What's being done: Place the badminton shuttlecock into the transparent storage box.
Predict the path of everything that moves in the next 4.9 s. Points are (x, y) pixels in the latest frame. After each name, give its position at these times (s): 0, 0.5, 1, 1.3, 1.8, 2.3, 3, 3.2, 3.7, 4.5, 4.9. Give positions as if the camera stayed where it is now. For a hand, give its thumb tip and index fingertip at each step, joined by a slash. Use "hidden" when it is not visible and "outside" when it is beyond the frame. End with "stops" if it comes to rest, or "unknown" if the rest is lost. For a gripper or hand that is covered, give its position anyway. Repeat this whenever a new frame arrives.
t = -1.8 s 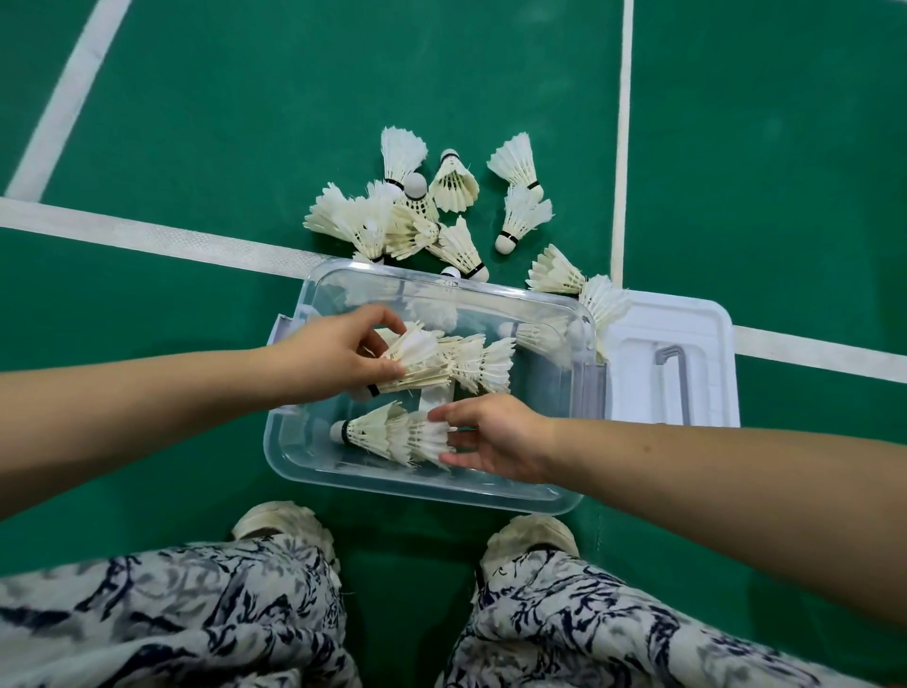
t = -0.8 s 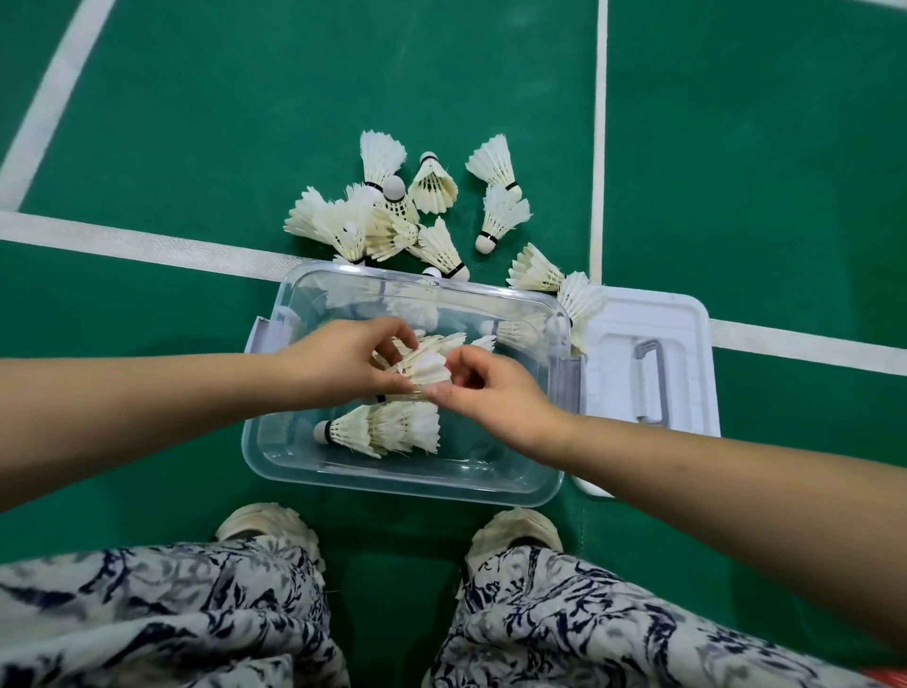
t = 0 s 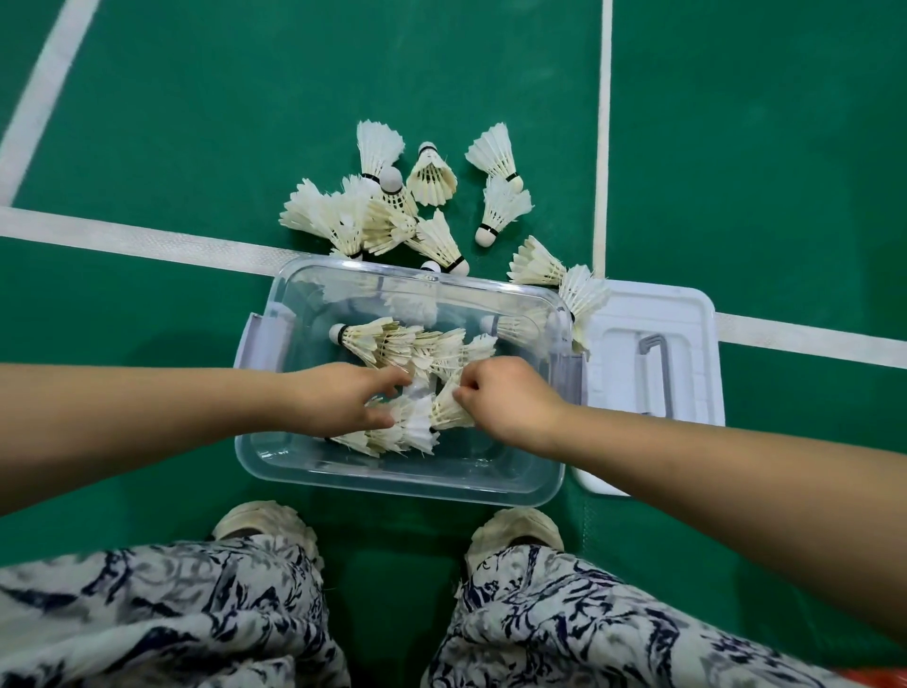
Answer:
white feather shuttlecock: (452, 407) (450, 431) stops
white feather shuttlecock: (582, 294) (582, 294) (582, 294) (581, 290) (579, 285) (585, 287) (517, 284) (506, 349) (482, 365) (456, 429) (464, 437)
left hand: (400, 418)/(415, 377) (397, 449)/(418, 426) (439, 392)/(466, 365) (460, 288)/(488, 269) (446, 293)/(474, 268) (452, 300)/(480, 276) (452, 331)/(474, 300) (445, 381)/(461, 358) (391, 415)/(405, 384) (394, 436)/(414, 406) (400, 443)/(423, 402)
right hand: (455, 382)/(468, 405) (477, 445)/(469, 452) (448, 390)/(436, 380) (539, 251)/(529, 248) (565, 283)/(596, 259) (594, 256)/(597, 265) (525, 259)/(544, 274) (515, 313)/(526, 326) (493, 382)/(487, 387) (479, 416)/(467, 418) (462, 426)/(461, 428)

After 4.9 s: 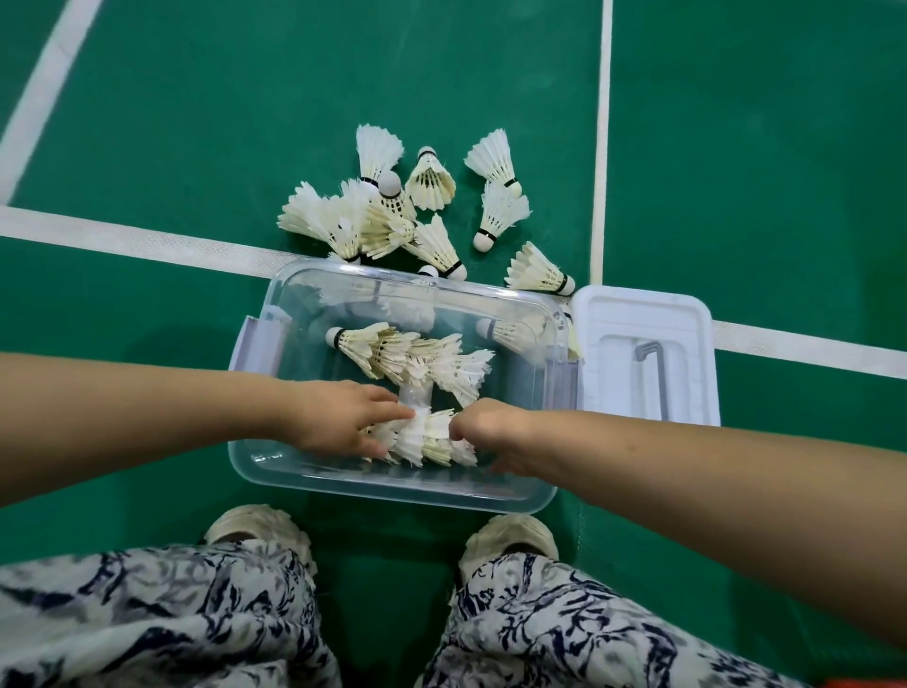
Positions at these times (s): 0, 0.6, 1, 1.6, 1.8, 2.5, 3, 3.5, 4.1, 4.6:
white feather shuttlecock: (303, 213) (303, 213) hidden hidden hidden (333, 229) (378, 319) (365, 370) (365, 387) (367, 402)
white feather shuttlecock: (343, 228) (343, 228) (343, 228) (347, 237) (345, 233) (392, 211) (456, 302) (434, 395) (437, 379) (429, 388)
white feather shuttlecock: (359, 194) (359, 194) (356, 200) (353, 208) (352, 210) (348, 178) (402, 338) (370, 341) (368, 361) (372, 372)
left hand: (395, 447)/(419, 406) (377, 234)/(391, 240) (340, 256)/(346, 180) (352, 259)/(357, 223) (349, 257)/(347, 216) (356, 255)/(366, 202) (411, 347)/(421, 287) (383, 363)/(375, 319) (385, 380)/(378, 334) (387, 388)/(380, 347)
right hand: (459, 430)/(457, 432) (406, 278)/(393, 267) (375, 270)/(355, 260) (377, 277)/(355, 268) (394, 282)/(376, 277) (428, 257)/(444, 210) (426, 322)/(437, 268) (440, 419)/(412, 326) (458, 400)/(410, 316) (459, 404)/(423, 340)

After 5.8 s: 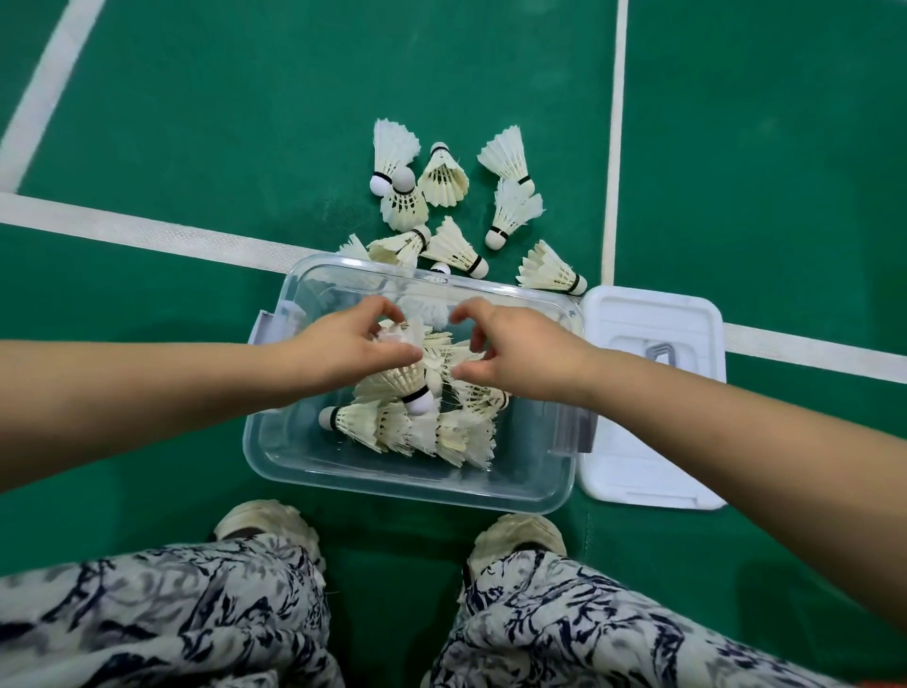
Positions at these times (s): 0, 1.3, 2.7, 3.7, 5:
white feather shuttlecock: (400, 374) (466, 391) hidden (465, 394) (465, 394)
white feather shuttlecock: (405, 340) (491, 332) (408, 384) (431, 387) (431, 387)
white feather shuttlecock: hidden hidden hidden (579, 333) (574, 301)
left hand: (427, 347)/(412, 315) (458, 379)/(467, 359) (363, 356)/(395, 317) (471, 264)/(494, 255) (450, 278)/(478, 266)
right hand: (448, 371)/(445, 315) (475, 357)/(486, 282) (425, 403)/(396, 336) (608, 300)/(581, 238) (583, 282)/(560, 262)

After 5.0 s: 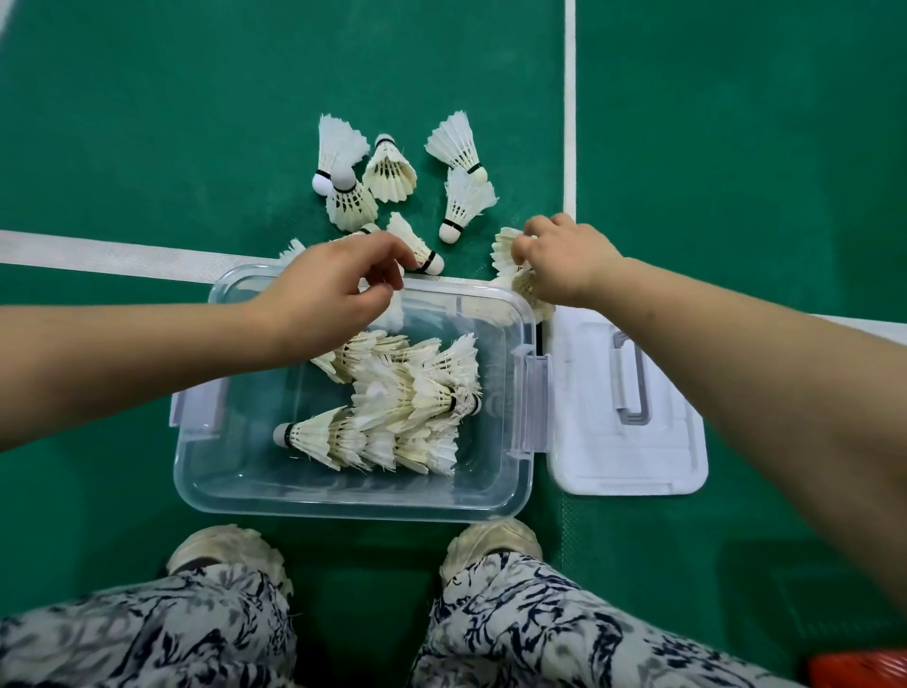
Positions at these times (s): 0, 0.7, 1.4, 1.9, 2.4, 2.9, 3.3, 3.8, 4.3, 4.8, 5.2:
white feather shuttlecock: (513, 254) (538, 226) (402, 317) (310, 367) (336, 365) (377, 361) (378, 389) stops
white feather shuttlecock: (533, 292) (540, 274) (434, 344) (443, 356) (445, 373) (428, 387) (418, 358) (330, 367) (286, 358) (299, 363) (334, 396)
left hand: (388, 281)/(417, 266) (395, 282)/(430, 267) (389, 347)/(395, 323) (305, 369)/(274, 368) (317, 359)/(305, 382) (355, 372)/(357, 375) (346, 419)/(354, 401) (344, 342)/(357, 248) (284, 380)/(273, 364) (302, 365)/(274, 370) (333, 391)/(313, 396)
right hand: (541, 271)/(518, 252) (542, 239)/(549, 227) (387, 278)/(392, 255) (365, 283)/(399, 280) (367, 309)/(394, 306) (380, 326)/(402, 320) (384, 359)/(396, 323) (372, 361)/(347, 323) (327, 338)/(293, 291) (340, 350)/(324, 317) (369, 345)/(355, 317)

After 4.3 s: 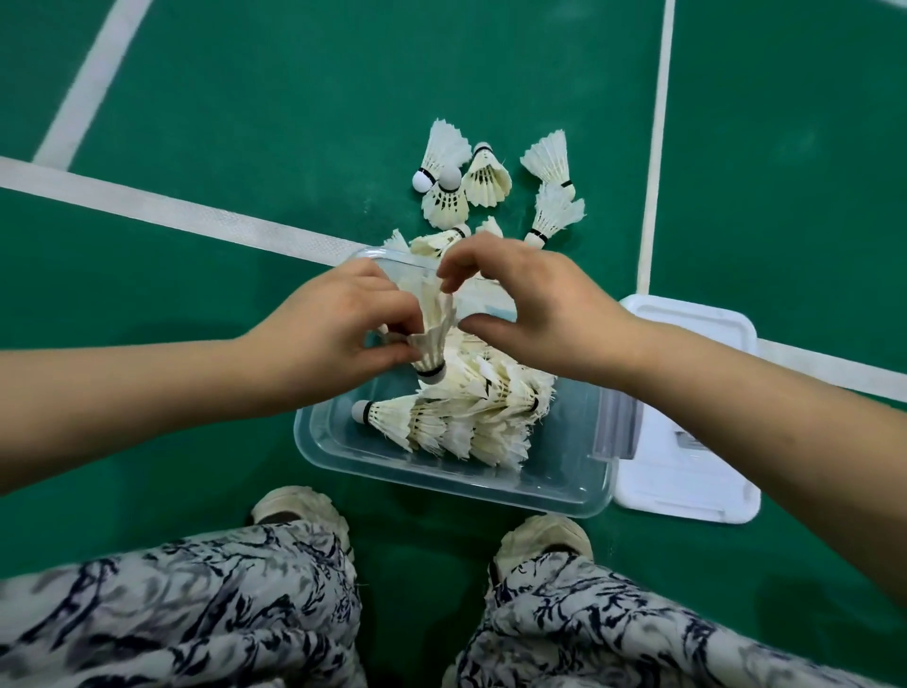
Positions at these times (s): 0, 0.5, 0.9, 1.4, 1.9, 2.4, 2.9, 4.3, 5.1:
white feather shuttlecock: (431, 333) (421, 341) (433, 377) (432, 373) (432, 373) (432, 373) (432, 373) hidden hidden
cream feather shuttlecock: (441, 243) (441, 243) (441, 243) (441, 243) (441, 243) (443, 243) (431, 248) (498, 254) (439, 348)
white feather shuttlecock: (397, 247) (397, 247) (397, 247) (397, 247) (402, 252) (408, 257) (394, 253) (443, 337) (363, 326)
left hand: (423, 353)/(407, 338) (415, 344)/(395, 345) (427, 373)/(412, 375) (447, 303)/(453, 286) (445, 245)/(448, 185) (435, 256)/(432, 229) (411, 238)/(407, 234) (452, 266)/(475, 249) (370, 278)/(379, 252)
right hand: (463, 321)/(440, 275) (465, 334)/(452, 302) (487, 334)/(473, 307) (538, 277)/(530, 267) (515, 289)/(520, 281) (512, 291)/(521, 276) (514, 295)/(520, 276) (491, 233)/(454, 240) (450, 336)/(442, 307)

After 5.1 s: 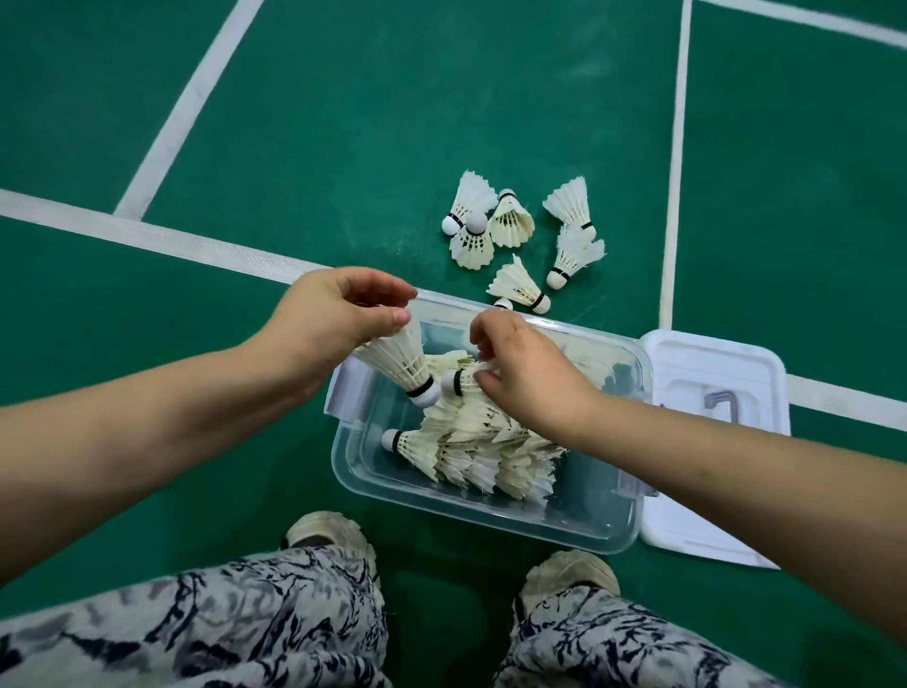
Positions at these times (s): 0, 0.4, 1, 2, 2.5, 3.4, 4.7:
cream feather shuttlecock: (469, 380) (457, 343) (438, 352) stops
white feather shuttlecock: (401, 360) (397, 361) (395, 370) (480, 397) (496, 358) (476, 356) (476, 356)
left hand: (407, 316)/(417, 294) (402, 317)/(412, 294) (400, 330)/(407, 310) (502, 365)/(511, 342) (481, 299)/(492, 289) (493, 238)/(491, 238) (483, 251)/(501, 218)
right hand: (479, 369)/(472, 342) (485, 336)/(465, 326) (440, 355)/(432, 354) (466, 396)/(483, 369) (507, 352)/(533, 369) (502, 309)/(503, 326) (523, 254)/(521, 269)

